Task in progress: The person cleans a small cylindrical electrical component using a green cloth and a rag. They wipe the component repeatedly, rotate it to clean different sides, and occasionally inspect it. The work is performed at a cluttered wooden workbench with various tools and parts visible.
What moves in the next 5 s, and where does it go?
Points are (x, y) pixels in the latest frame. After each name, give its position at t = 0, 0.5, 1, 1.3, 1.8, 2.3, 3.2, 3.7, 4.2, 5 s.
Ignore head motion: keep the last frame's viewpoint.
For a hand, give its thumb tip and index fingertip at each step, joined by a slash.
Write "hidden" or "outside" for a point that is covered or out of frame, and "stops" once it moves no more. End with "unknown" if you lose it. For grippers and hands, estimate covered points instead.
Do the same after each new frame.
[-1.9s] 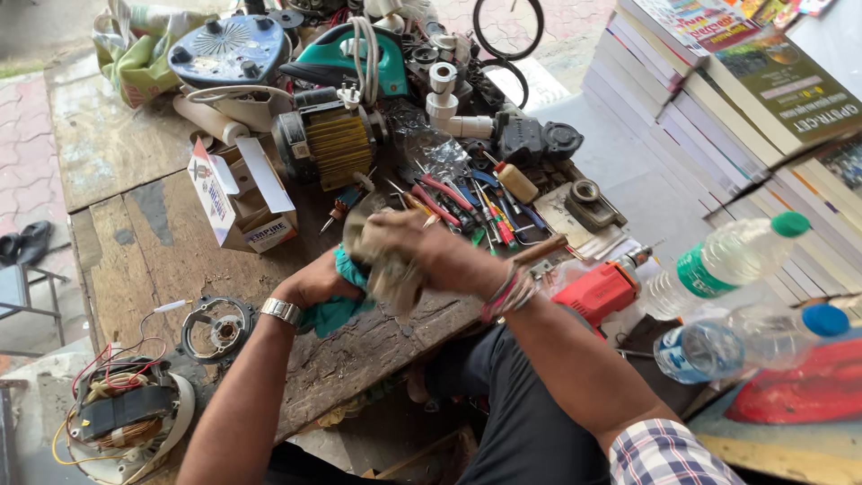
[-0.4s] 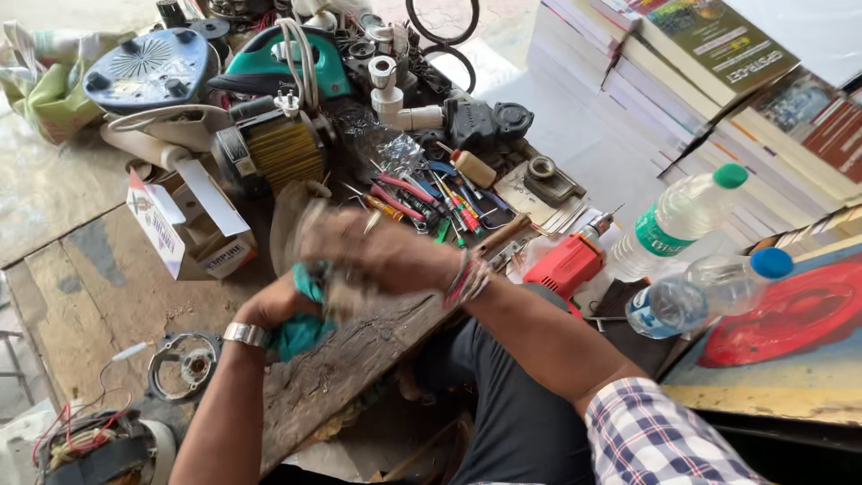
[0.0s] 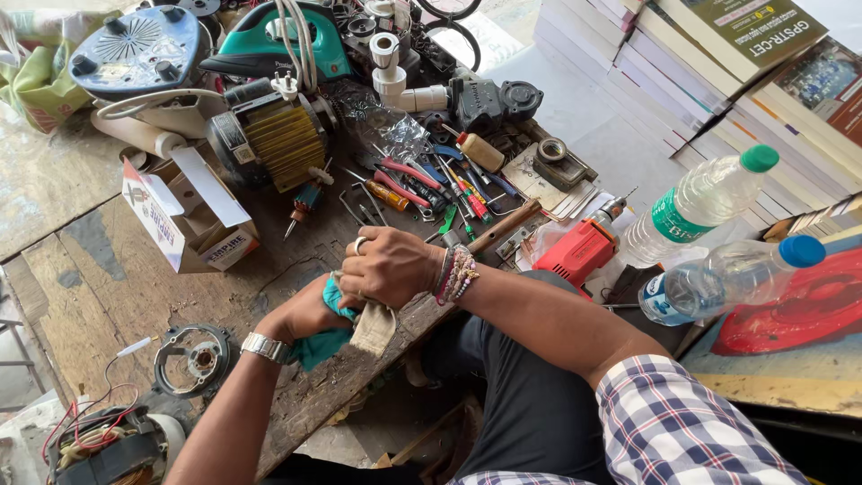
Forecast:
green cloth: (323, 330) (310, 306) (316, 303) (313, 349) (304, 308) (322, 290) (315, 306) (329, 298) (339, 331) (315, 319)
beige rag: (373, 323) (359, 224) (362, 232) (361, 333) (357, 232) (361, 200) (365, 231) (363, 235) (365, 288) (356, 289)
small cylindrical motor armature: hidden (322, 312) (321, 313) (320, 313) (319, 314) (326, 279) (331, 306) hidden hidden hidden
left hand: (351, 327)/(362, 302) (367, 265)/(347, 252) (331, 317)/(347, 282) (336, 344)/(357, 309) (365, 275)/(338, 258) (344, 300)/(356, 266) (383, 269)/(369, 263) (351, 301)/(360, 271) (375, 307)/(373, 286) (348, 309)/(364, 275)
right hand: (342, 309)/(360, 284) (361, 236)/(370, 230) (358, 260)/(338, 216) (353, 306)/(341, 294) (360, 243)/(372, 242) (379, 230)/(364, 211) (381, 242)/(380, 241) (384, 281)/(357, 259) (365, 281)/(367, 267) (372, 283)/(348, 265)

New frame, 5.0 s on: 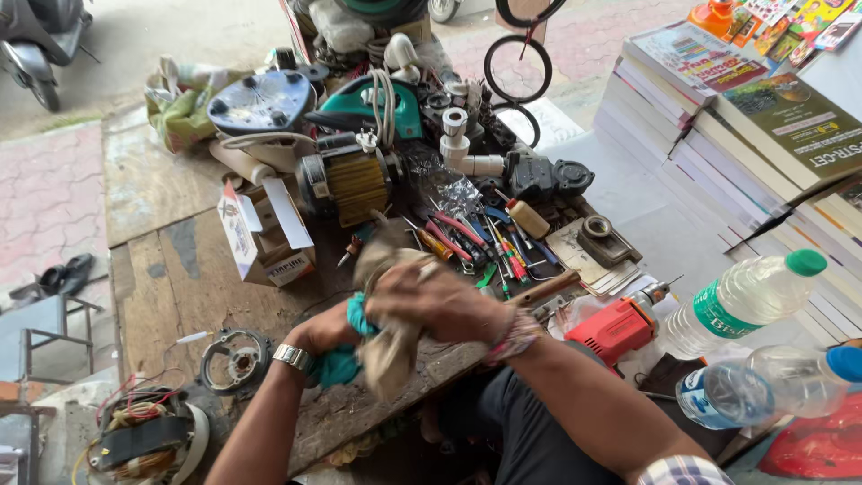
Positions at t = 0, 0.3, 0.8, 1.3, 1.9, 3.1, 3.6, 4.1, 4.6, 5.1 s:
green cloth: (343, 348) (340, 378) (338, 349) (357, 329) (311, 354) (353, 361) (370, 323) (362, 290) (350, 293) (356, 309)
beige rag: (388, 323) (364, 353) (424, 316) (394, 255) (354, 374) (381, 378) (419, 257) (459, 207) (451, 250) (434, 233)
small cylindrical motor armature: hidden hidden hidden hidden hidden hidden (374, 340) (364, 318) (354, 292) hidden
left hand: (376, 344)/(397, 315) (388, 353)/(397, 338) (403, 326)/(385, 302) (385, 314)/(391, 299) (371, 378)/(372, 368) (382, 362)/(409, 342) (429, 313)/(414, 294) (396, 290)/(378, 264) (385, 291)/(364, 256) (397, 310)/(376, 279)
right hand: (404, 321)/(385, 299) (378, 337)/(387, 323) (386, 292)/(405, 297) (407, 307)/(383, 280) (381, 352)/(386, 346) (389, 356)/(396, 337) (402, 262)/(413, 266) (466, 227)/(477, 193) (482, 238)/(466, 218) (486, 197)/(497, 185)

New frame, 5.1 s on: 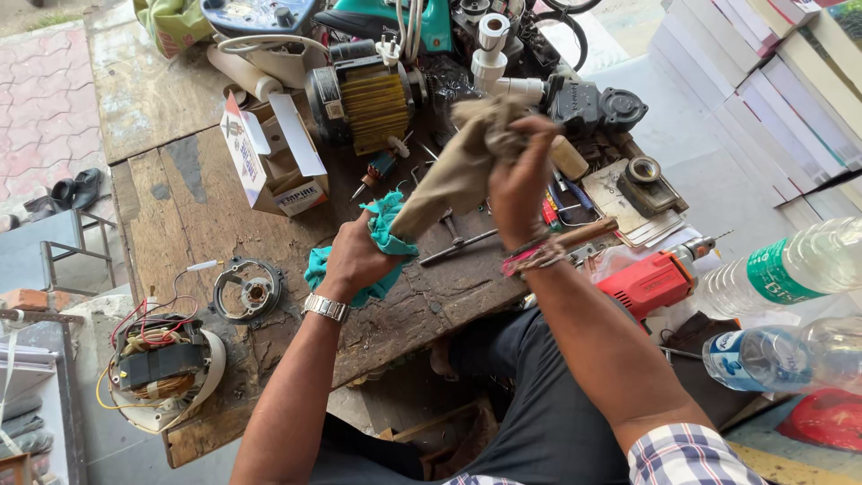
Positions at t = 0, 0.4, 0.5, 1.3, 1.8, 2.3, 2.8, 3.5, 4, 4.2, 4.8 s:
green cloth: (370, 245) (364, 241) (352, 249) (370, 263) (378, 262) (386, 247) (378, 260) (383, 257) (375, 261) (376, 258) (391, 251)
beige rag: (458, 168) (416, 203) (405, 215) (434, 229) (418, 211) (445, 208) (421, 211) (438, 224) (438, 222) (440, 212) (461, 184)
small cylindrical motor armature: hidden hidden hidden hidden hidden (373, 257) (367, 267) (363, 269) (365, 273) (370, 274) (398, 243)
left hand: (413, 249)/(392, 215) (404, 239)/(391, 206) (406, 242)/(391, 206) (422, 244)/(402, 214) (425, 259)/(407, 219) (426, 244)/(399, 218) (425, 255)/(399, 225) (428, 257)/(404, 225) (434, 258)/(407, 224) (433, 253)/(413, 220) (420, 257)/(414, 229)
right hand: (520, 130)/(535, 117) (440, 201)/(433, 186) (448, 202)/(428, 203) (426, 210)/(424, 193) (406, 211)/(421, 211) (439, 218)/(426, 185) (406, 208)/(419, 206) (431, 221)/(424, 204) (441, 213)/(436, 208) (440, 202)/(442, 201) (448, 196)/(440, 187)

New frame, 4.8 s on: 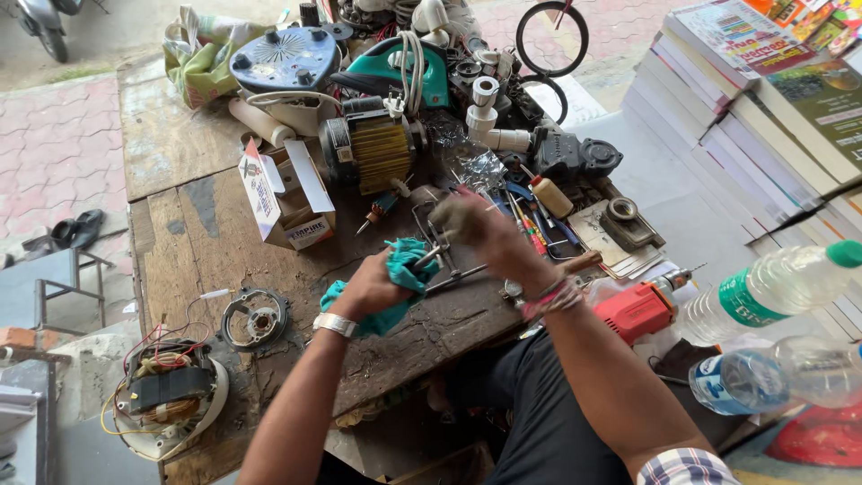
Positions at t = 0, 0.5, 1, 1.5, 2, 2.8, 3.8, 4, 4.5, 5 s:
green cloth: (391, 283) (378, 306) (373, 296) (369, 242) (347, 204) (368, 240) stops
beige rag: (458, 218) (413, 273) (468, 290) (475, 276) (488, 265) (516, 192) (478, 260) (477, 260) (468, 252) (480, 267)
small cylindrical motor armature: (397, 276) (382, 295) (366, 313) (361, 314) (356, 315) (363, 311) (407, 268) stops
left hand: (418, 290)/(412, 263) (414, 306)/(424, 270) (423, 281)/(412, 263) (348, 220)/(357, 216) (347, 186)/(329, 179) (377, 325)/(367, 297) (417, 288)/(411, 255) (418, 292)/(410, 257) (426, 290)/(415, 270) (419, 288)/(409, 274)
right hand: (446, 230)/(439, 221) (435, 274)/(409, 257) (420, 267)/(426, 265) (441, 235)/(454, 251) (459, 223)/(469, 234) (515, 203)/(520, 194) (434, 268)/(424, 251) (433, 267)/(426, 251) (444, 231)/(449, 259) (443, 261)/(426, 230)

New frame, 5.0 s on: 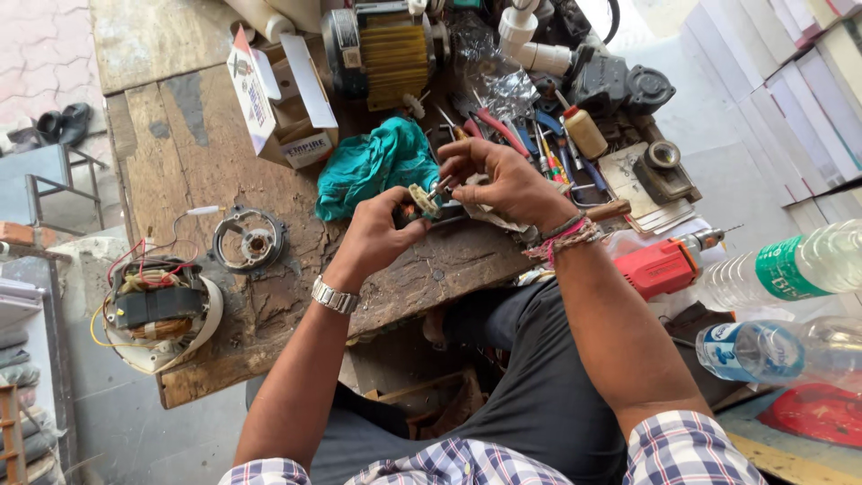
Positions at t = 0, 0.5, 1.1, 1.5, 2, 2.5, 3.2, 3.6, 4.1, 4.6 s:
beige rag: (496, 209) (506, 188) (506, 188) (506, 188) (506, 188) (479, 191) (449, 202) (400, 231) (404, 245) (400, 248)
small cylindrical motor armature: (415, 207) (417, 233) (431, 220) (438, 219) (431, 215) (374, 271) (402, 245) (370, 250) (369, 260) (368, 259)
left hand: (426, 224)/(416, 207) (393, 177)/(434, 199) (408, 180)/(435, 187) (419, 181)/(442, 191) (403, 171)/(433, 179) (382, 255)/(380, 244) (420, 260)/(412, 224) (398, 269)/(362, 209) (391, 277)/(340, 200) (385, 270)/(346, 198)
right hand: (454, 198)/(439, 162) (428, 203)/(419, 193) (443, 177)/(418, 187) (449, 178)/(430, 191) (448, 167)/(422, 179) (474, 160)/(486, 122) (444, 207)/(437, 185) (392, 233)/(386, 210) (396, 239)/(392, 224) (399, 237)/(393, 223)

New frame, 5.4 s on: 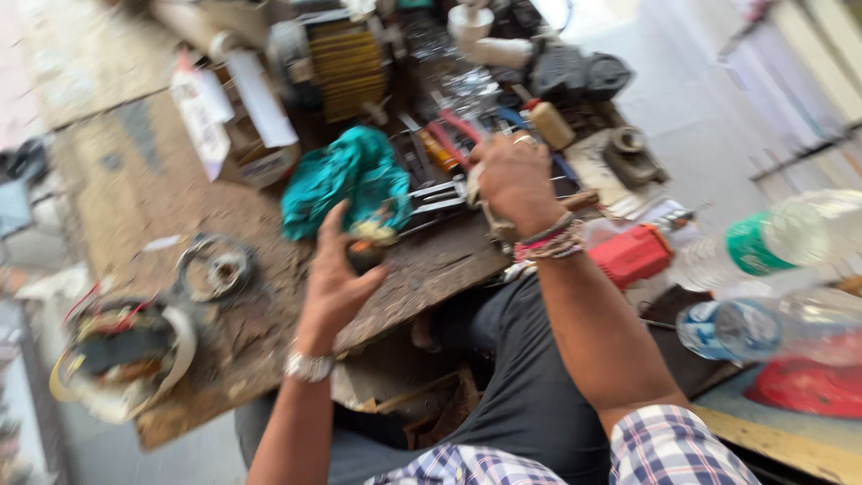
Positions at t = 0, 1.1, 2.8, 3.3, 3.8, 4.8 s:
beige rag: (488, 202) (514, 165) (501, 191) (501, 191) (501, 191) (410, 267)
small cylindrical motor armature: (366, 247) (386, 233) (374, 247) stops
left hand: (385, 266)/(342, 197) (403, 249)/(344, 185) (392, 256)/(337, 215) (393, 252)/(339, 213) (393, 250)/(346, 211) (390, 252)/(350, 216)
right hand: (480, 170)/(470, 161) (428, 193)/(431, 182) (533, 106)/(534, 101) unknown

